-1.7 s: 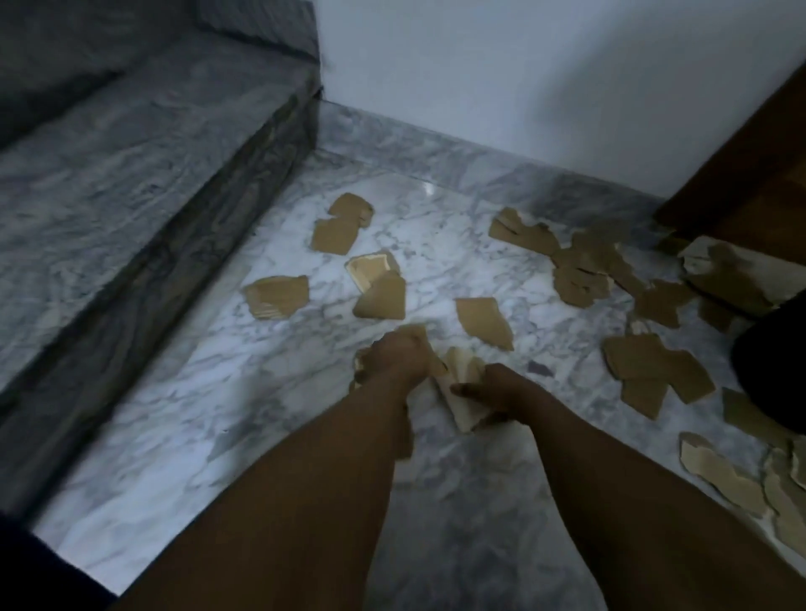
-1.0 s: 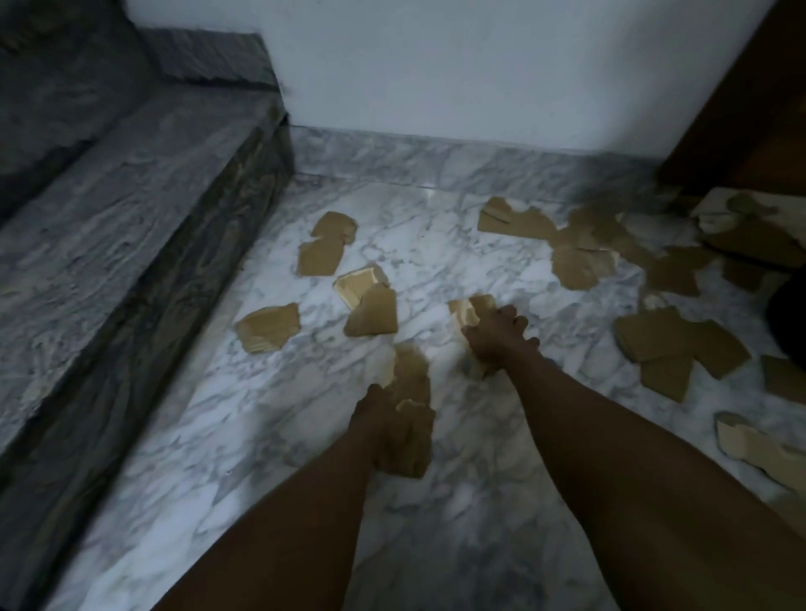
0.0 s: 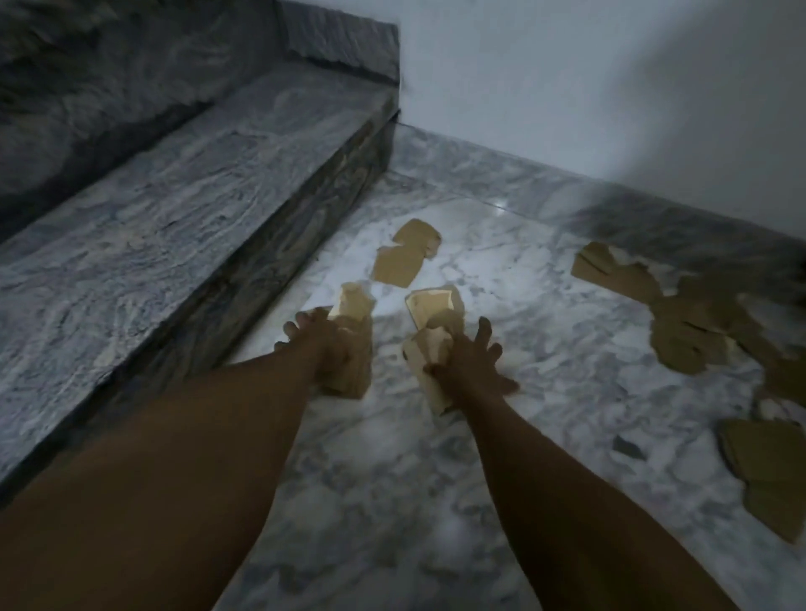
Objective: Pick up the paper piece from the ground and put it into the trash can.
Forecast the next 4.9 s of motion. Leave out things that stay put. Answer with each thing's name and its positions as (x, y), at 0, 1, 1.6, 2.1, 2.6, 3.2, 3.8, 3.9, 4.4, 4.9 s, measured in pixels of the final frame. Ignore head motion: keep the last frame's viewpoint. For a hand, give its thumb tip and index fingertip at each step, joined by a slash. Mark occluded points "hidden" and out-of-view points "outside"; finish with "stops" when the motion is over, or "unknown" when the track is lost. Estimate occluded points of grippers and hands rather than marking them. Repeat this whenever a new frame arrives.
bunch of brown cardboard scraps: (349, 343) (358, 340) (358, 339) (417, 264) (437, 252) (436, 246) (677, 304) (712, 318) (717, 366) (702, 383)
bunch of pale and brown cardboard scraps: (431, 365) (417, 323) (423, 332) (492, 332) (491, 332) (490, 330) (702, 410) (743, 424) (746, 452) outside
left hand: (342, 332)/(326, 313) (346, 337)/(318, 317) (355, 339)/(327, 320) (413, 264)/(393, 249) (436, 255)/(421, 242) (434, 248)/(420, 236) (691, 300)/(668, 301) (728, 329)/(709, 315) (715, 365)/(697, 352) (704, 376)/(701, 346)
right hand: (421, 367)/(449, 322) (398, 318)/(428, 299) (408, 327)/(435, 322) (483, 316)/(521, 316) (484, 316)/(522, 315) (485, 315)/(524, 312) (700, 396)/(720, 393) (739, 406)/(758, 408) (744, 439)/outside outside

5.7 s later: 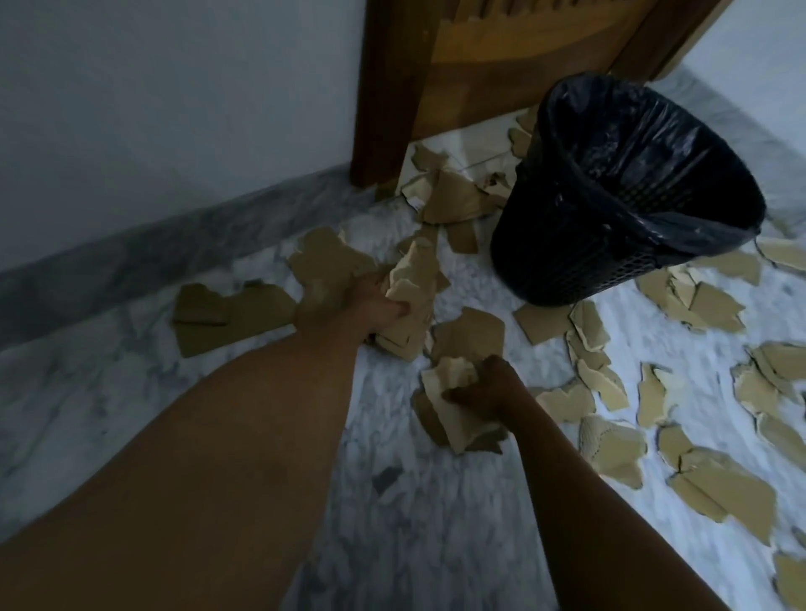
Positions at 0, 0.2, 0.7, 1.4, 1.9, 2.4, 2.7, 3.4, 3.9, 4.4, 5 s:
bunch of brown cardboard scraps: (407, 300) (405, 295) (341, 311) (288, 299) (252, 325) (263, 338) (268, 335) (269, 330) (485, 90) (651, 165) hidden
bunch of pale and brown cardboard scraps: (456, 404) (469, 378) (444, 370) (412, 369) (404, 399) (360, 326) (353, 297) (408, 258) (723, 43) (709, 166) hidden
left hand: (414, 302)/(394, 278) (404, 300)/(380, 273) (362, 311)/(320, 283) (304, 298)/(258, 291) (262, 326)/(196, 290) (273, 341)/(187, 293) (277, 337)/(207, 308) (288, 332)/(215, 311) (520, 103)/(448, 86) (707, 63)/(640, 85) (441, 235)/(417, 215)
right hand: (438, 392)/(478, 358) (458, 364)/(481, 339) (438, 354)/(475, 333) (393, 358)/(426, 335) (380, 391)/(417, 354) (340, 317)/(369, 304) (326, 288)/(368, 250) (402, 242)/(417, 229) outside outside/(762, 94) (599, 61)/(615, 94)

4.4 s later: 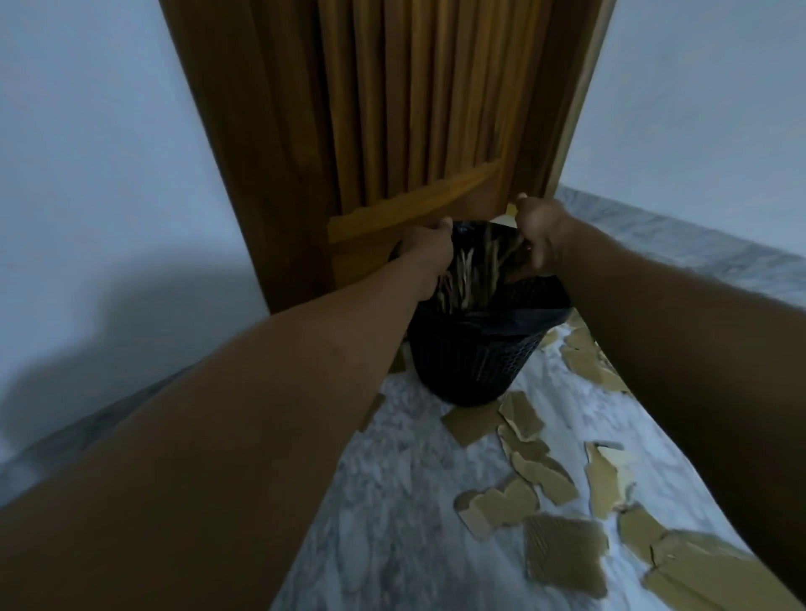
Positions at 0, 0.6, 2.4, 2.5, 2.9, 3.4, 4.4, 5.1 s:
small bunch of cardboard scraps: (302, 436) (302, 436) (266, 409) (268, 410) (286, 445) (334, 264) hidden hidden
small bunch of cardboard scraps: (357, 402) (357, 402) (344, 410) (344, 412) (357, 450) (380, 253) hidden hidden
bunch of tan cardboard scraps: (496, 505) (496, 505) (496, 505) (496, 505) (496, 505) (496, 505) (515, 500) (505, 438)
large bunch of tan cardboard scraps: (544, 476) (544, 476) (544, 476) (544, 476) (544, 476) (544, 476) (528, 461) (561, 431)
left hand: (447, 216)/(431, 233) (332, 365)/(317, 353) (287, 417)/(269, 400) (285, 418)/(260, 383) (298, 439)/(269, 413) (346, 253)/(346, 255) (509, 523)/(488, 480) (498, 443)/(486, 421)
right hand: (514, 210)/(507, 220) (373, 234)/(383, 251) (334, 432)/(348, 377) (332, 435)/(357, 386) (351, 459)/(373, 430) (401, 256)/(406, 252) (537, 475)/(552, 451) (557, 428)/(566, 443)

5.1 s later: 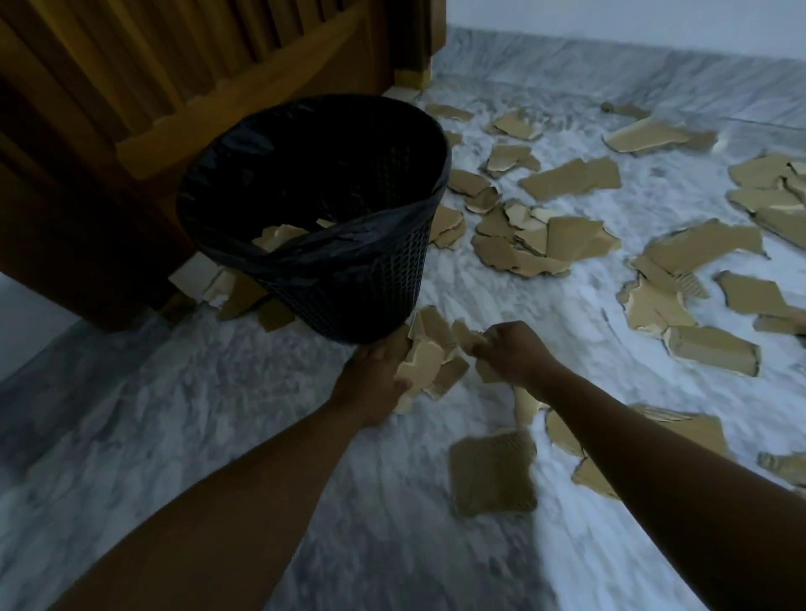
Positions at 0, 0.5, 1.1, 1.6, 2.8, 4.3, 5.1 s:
bunch of tan cardboard scraps: (416, 369) (400, 382) (373, 393) (473, 385) (513, 483) (550, 450) (549, 445)
large bunch of tan cardboard scraps: (475, 344) (427, 345) (479, 330) (548, 353) (641, 454) (692, 438) (683, 497)
left hand: (410, 376)/(396, 353) (392, 397)/(381, 372) (370, 383)/(364, 376) (478, 404)/(441, 370) (502, 463)/(493, 428) (545, 451)/(538, 390) (538, 440)/(519, 385)
right hand: (467, 343)/(482, 356) (433, 362)/(441, 348) (472, 329)/(482, 344) (543, 358)/(561, 364) (641, 484)/(645, 451) (678, 437)/(684, 405) (689, 472)/(705, 474)

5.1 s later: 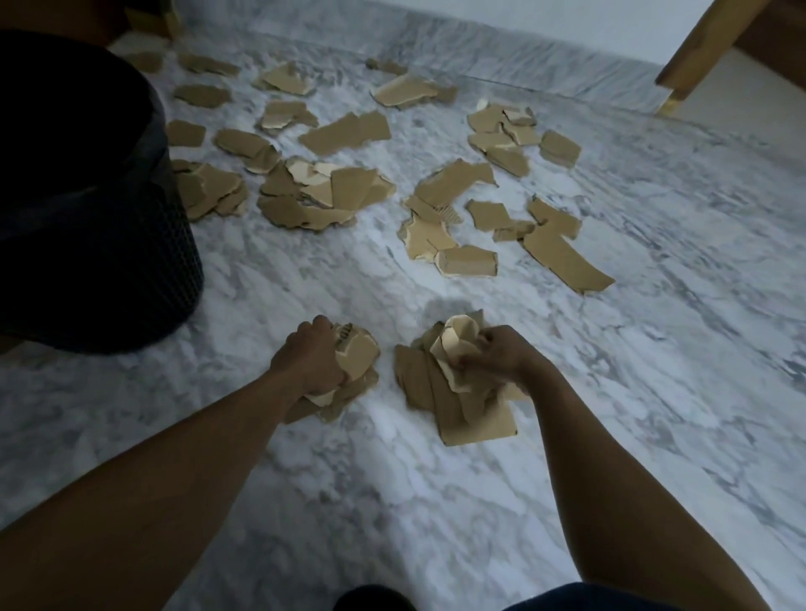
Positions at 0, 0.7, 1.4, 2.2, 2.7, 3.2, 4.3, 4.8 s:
bunch of tan cardboard scraps: (340, 372) (331, 369) (335, 365) (328, 368) (342, 173) outside outside outside
large bunch of tan cardboard scraps: (456, 377) (423, 340) (401, 349) (391, 344) (412, 148) outside outside outside
black mesh trash can with liner: (88, 195) (88, 195) (88, 195) (88, 195) (88, 195) (88, 195) (51, 218) (192, 87)
left hand: (347, 373)/(324, 331) (336, 367)/(303, 335) (333, 368)/(300, 336) (333, 370)/(298, 337) (320, 174)/(267, 117) outside outside outside
right hand: (456, 357)/(468, 355) (413, 324)/(436, 323) (374, 346)/(385, 309) (366, 337)/(371, 300) (375, 140)/(375, 108) outside (107, 156)/(120, 178) (246, 55)/(249, 65)

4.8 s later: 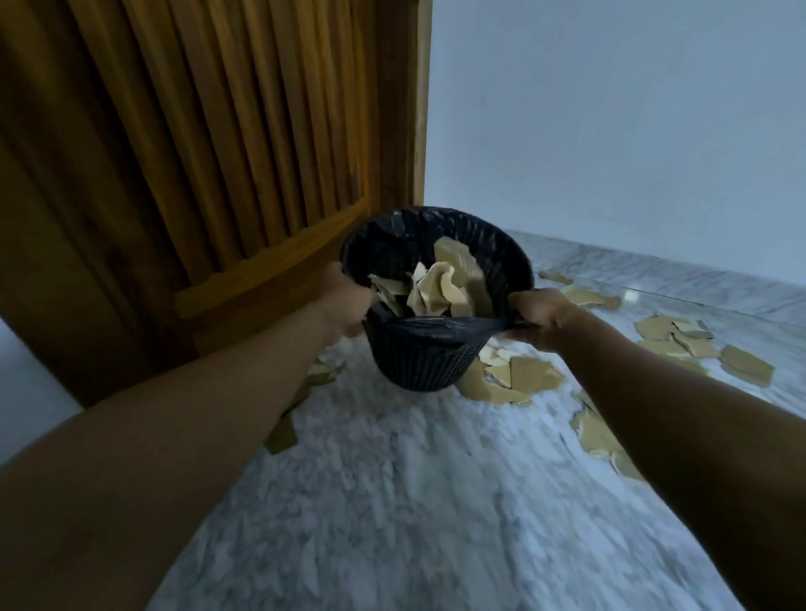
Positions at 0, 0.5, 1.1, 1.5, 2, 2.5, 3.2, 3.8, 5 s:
black mesh trash can with liner: (436, 299) (594, 263) (617, 314) (618, 348) stops
large cardboard scrap bunch with white label: (263, 406) (263, 406) (263, 406) (263, 406) (263, 406) (263, 406) (262, 398) (264, 390) (296, 390)
bunch of dark brown cardboard scraps: hidden hidden hidden (315, 373) (315, 373) (306, 375) (300, 443) (303, 447) (393, 372)
left hand: (375, 298)/(367, 283) (550, 311)/(534, 287) (589, 290)/(553, 271) (410, 277)/(392, 242) (280, 366)/(281, 354) (269, 393)/(279, 381) (244, 393)/(223, 397) (260, 391)/(238, 391) (279, 385)/(268, 380)
right hand: (505, 305)/(502, 308) (628, 316)/(660, 307) (613, 289)/(626, 310) (448, 268)/(454, 282) (316, 337)/(325, 340) (298, 380)/(299, 350) (277, 423)/(306, 413) (285, 423)/(304, 408) (377, 348)/(389, 346)

